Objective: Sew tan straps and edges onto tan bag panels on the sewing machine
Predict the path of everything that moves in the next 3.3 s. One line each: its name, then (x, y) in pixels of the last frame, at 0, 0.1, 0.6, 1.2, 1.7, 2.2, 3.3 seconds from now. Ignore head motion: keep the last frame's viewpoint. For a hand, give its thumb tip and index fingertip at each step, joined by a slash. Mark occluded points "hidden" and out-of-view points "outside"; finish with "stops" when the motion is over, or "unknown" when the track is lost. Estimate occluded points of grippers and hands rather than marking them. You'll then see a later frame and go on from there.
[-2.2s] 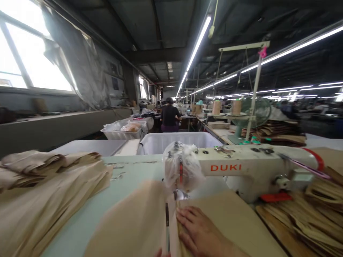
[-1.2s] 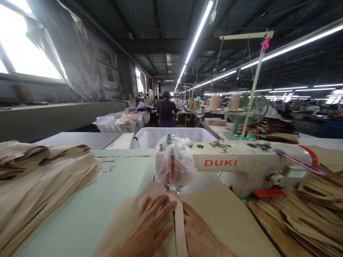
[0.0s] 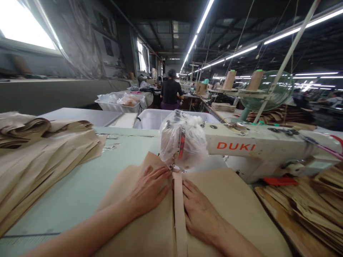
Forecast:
tan bag panel with zipper: (176, 211) (176, 209) (177, 214) (178, 217) (177, 219) (173, 209) (175, 189)
left hand: (168, 181)/(172, 170) (165, 177)/(170, 167) (166, 198)/(169, 179) (168, 197)/(172, 178) (167, 200)/(173, 184) (163, 205)/(171, 184) (167, 204)/(173, 180)
right hand: (182, 206)/(170, 189) (180, 208)/(170, 190) (179, 207)/(171, 188) (178, 207)/(169, 189) (179, 204)/(170, 189) (171, 201)/(170, 193) (185, 187)/(173, 176)

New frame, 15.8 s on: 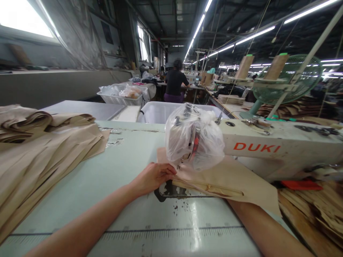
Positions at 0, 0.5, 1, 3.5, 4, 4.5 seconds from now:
tan bag panel with zipper: (213, 181) (214, 181) (217, 184) (208, 171) stops
left hand: (175, 176)/(176, 176) (173, 176)/(176, 177) (170, 203)/(178, 188) (177, 196)/(182, 173) (177, 196)/(183, 175) (173, 197)/(182, 177)

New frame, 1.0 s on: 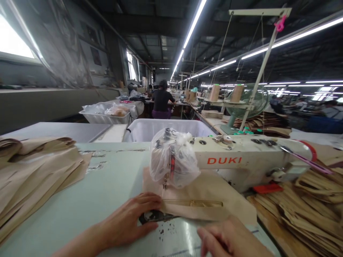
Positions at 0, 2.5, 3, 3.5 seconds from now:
tan bag panel with zipper: (199, 198) (191, 186) stops
left hand: (155, 227)/(163, 209) (162, 218)/(167, 192) (163, 218)/(168, 194) (158, 220)/(167, 196)

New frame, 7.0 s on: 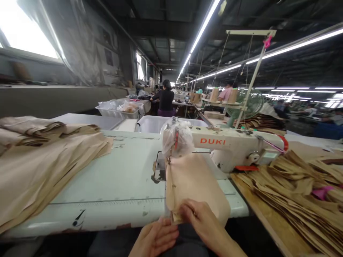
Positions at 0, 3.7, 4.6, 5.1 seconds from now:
tan bag panel with zipper: (192, 187) (190, 176) stops
right hand: (182, 205)/(180, 215) (173, 171)/(171, 166) (174, 164)/(172, 166) (176, 174)/(171, 169)

